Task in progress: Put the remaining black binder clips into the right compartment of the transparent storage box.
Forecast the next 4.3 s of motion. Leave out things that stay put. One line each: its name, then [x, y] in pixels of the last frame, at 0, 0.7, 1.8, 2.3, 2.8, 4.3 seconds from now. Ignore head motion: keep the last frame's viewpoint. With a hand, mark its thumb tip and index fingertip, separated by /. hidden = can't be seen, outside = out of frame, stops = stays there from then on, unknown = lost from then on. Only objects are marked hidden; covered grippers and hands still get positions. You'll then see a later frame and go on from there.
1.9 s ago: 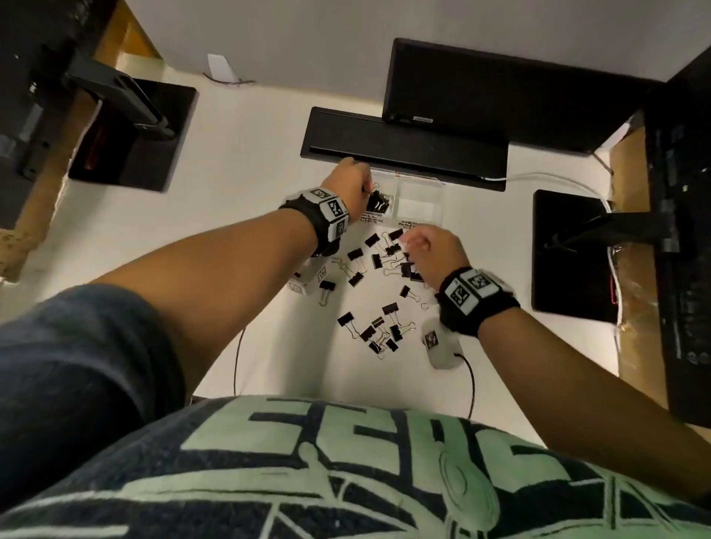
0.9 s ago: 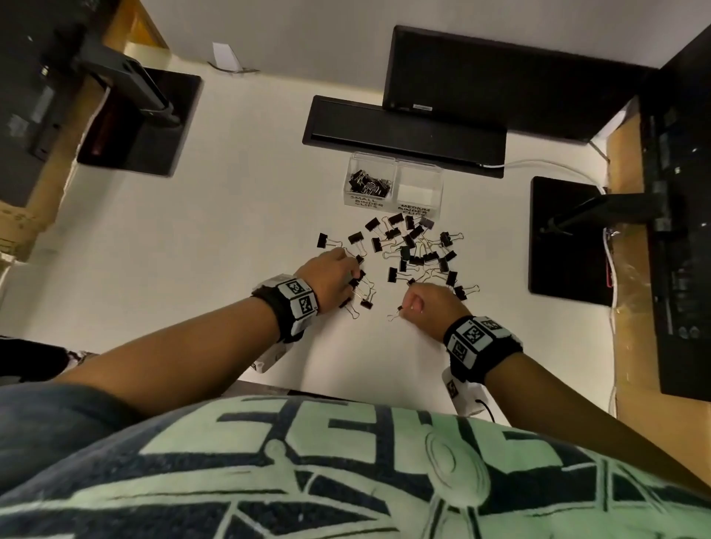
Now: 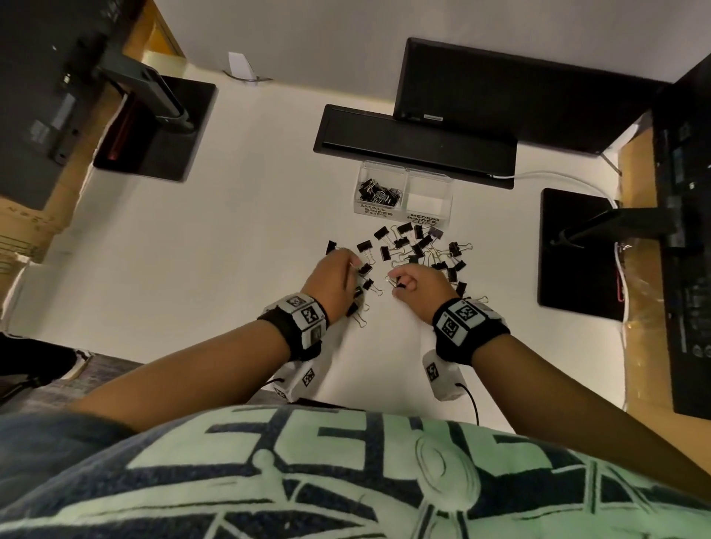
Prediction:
left hand: [350, 266]/[358, 264] [363, 185]/[373, 176] [365, 284]/[369, 283] [364, 185]/[378, 184] [408, 270]/[423, 260] [380, 275]/[388, 272]
right hand: [396, 289]/[390, 277] [380, 283]/[375, 281] [425, 195]/[407, 189] [463, 281]/[451, 281] [462, 283]/[466, 277] [440, 254]/[448, 250]

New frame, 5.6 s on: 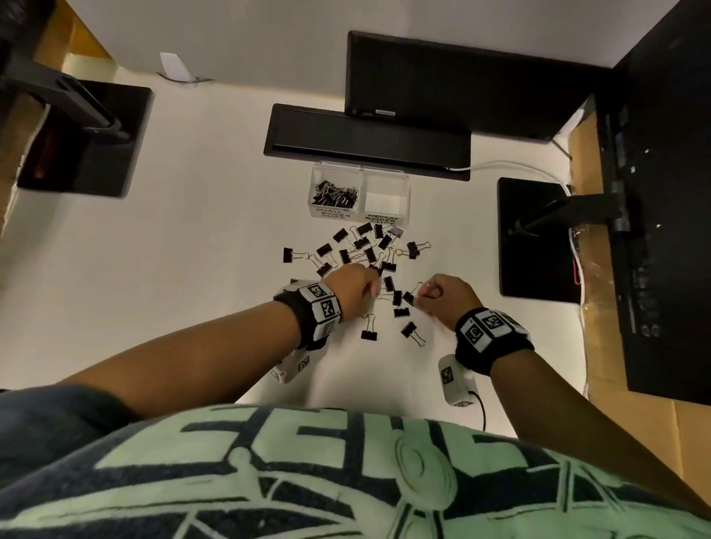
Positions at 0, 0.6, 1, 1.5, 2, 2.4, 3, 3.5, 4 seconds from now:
left hand: [358, 290]/[371, 296] [367, 322]/[356, 306] [376, 289]/[378, 275] [352, 273]/[363, 272] [375, 272]/[365, 264] [367, 290]/[360, 288] [326, 185]/[339, 187] [314, 238]/[320, 226] [304, 278]/[314, 266]
right hand: [419, 302]/[426, 301] [408, 327]/[416, 317] [407, 288]/[409, 289] [395, 275]/[397, 273] [410, 253]/[416, 248] [425, 254]/[428, 246] [390, 262]/[399, 260] [345, 187]/[353, 191] [365, 197]/[352, 192]

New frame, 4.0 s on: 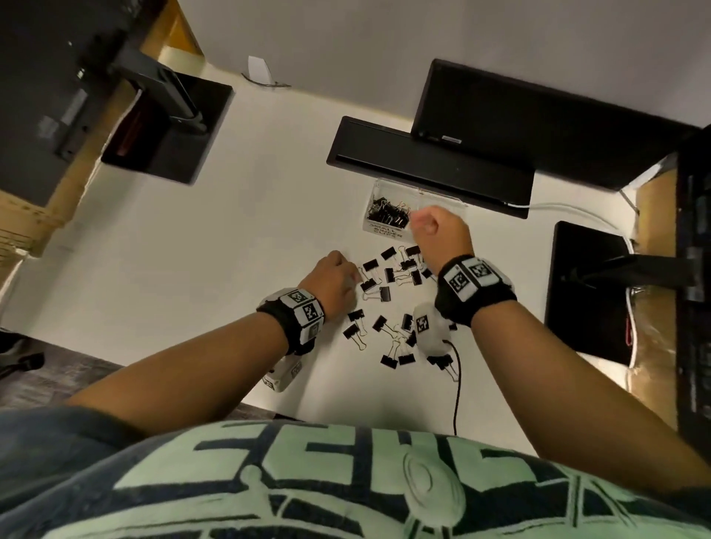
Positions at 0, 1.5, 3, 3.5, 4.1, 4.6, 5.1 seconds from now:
black binder clip: hidden [335, 304] [368, 290] [437, 213] [449, 225] stops
black binder clip: hidden [414, 304] [447, 224] [440, 224] [431, 224] stops
left hand: [348, 289]/[358, 279] [336, 309]/[335, 302] [369, 295]/[372, 291] [433, 210]/[440, 209] [420, 321]/[421, 309] [409, 306]/[408, 297] [380, 314]/[391, 311]
right hand: [424, 221]/[411, 214] [408, 307]/[414, 303] [451, 226]/[437, 216] [466, 289]/[454, 286] [453, 305]/[453, 297] [463, 329]/[453, 321] [448, 273]/[448, 263]

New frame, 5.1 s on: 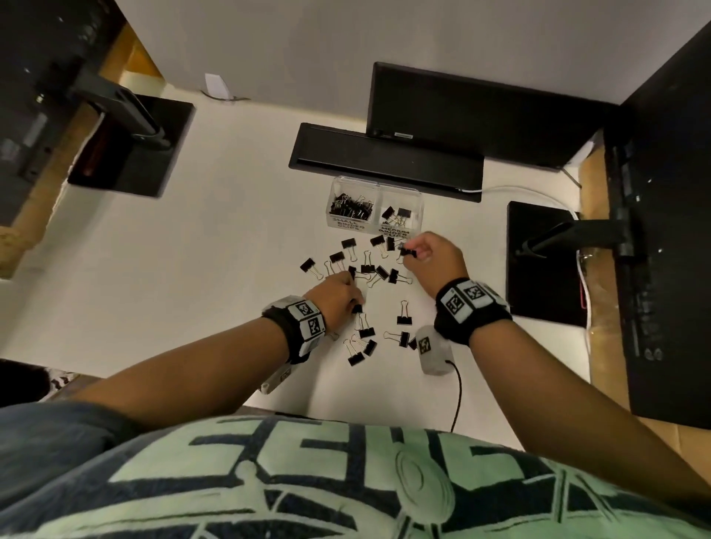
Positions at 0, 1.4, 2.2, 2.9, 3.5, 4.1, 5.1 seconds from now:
left hand: [350, 302]/[361, 299] [358, 269]/[362, 269] [372, 215]/[381, 215] [362, 295]/[371, 288] [322, 259]/[331, 266] [342, 279]/[346, 266] [393, 205]/[394, 189]
right hand: [407, 255]/[406, 247] [393, 283]/[393, 284] [409, 194]/[404, 198] [411, 267]/[406, 246] [403, 274]/[399, 262] [381, 270]/[378, 271] [412, 221]/[417, 215]

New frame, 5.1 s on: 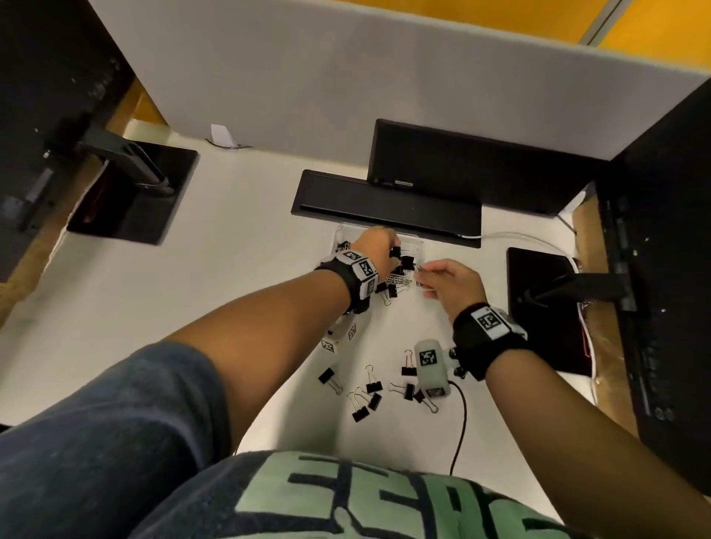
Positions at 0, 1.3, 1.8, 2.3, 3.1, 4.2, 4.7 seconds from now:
left hand: [397, 256]/[397, 240] [319, 329]/[323, 321] [321, 332]/[322, 329] [332, 333]/[339, 328] [391, 259]/[394, 258] [386, 325]/[401, 306] [376, 381]/[378, 373]
right hand: [417, 274]/[421, 269] [395, 316]/[394, 303] [397, 254]/[406, 242] [386, 314]/[372, 292] [412, 309]/[410, 299] [409, 317]/[404, 316] [408, 369]/[409, 353]

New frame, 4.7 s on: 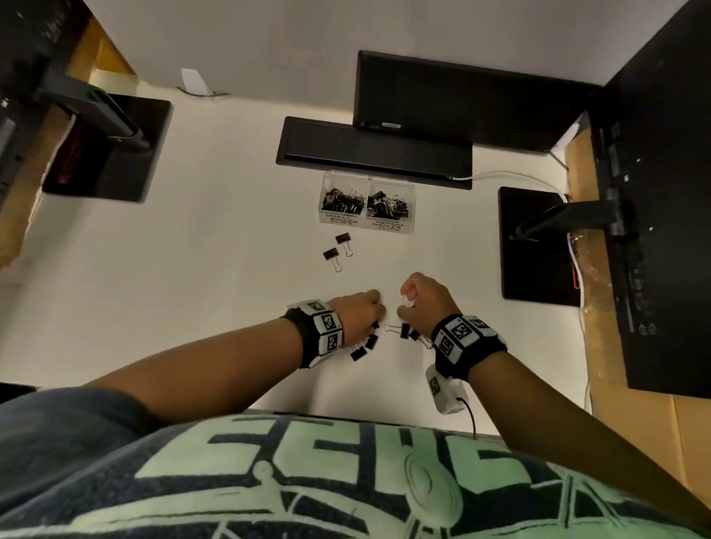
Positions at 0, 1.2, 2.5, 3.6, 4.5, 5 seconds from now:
black binder clip: [358, 353] [358, 353] [358, 353] [368, 343] [419, 243] hidden
black binder clip: [371, 342] [371, 342] [371, 342] [349, 330] hidden hidden
black binder clip: [404, 331] [413, 258] hidden hidden hidden hidden
black binder clip: [407, 309] [413, 279] hidden hidden hidden hidden
left hand: [372, 322]/[374, 315] [381, 206]/[395, 193] [324, 319]/[331, 310] [351, 328]/[347, 317] [387, 191]/[390, 197] [382, 205]/[392, 199]
right hand: [402, 309]/[403, 294] [410, 264]/[410, 256] [393, 310]/[397, 300] [369, 337]/[376, 328] [411, 247]/[415, 242] [408, 188]/[408, 191]

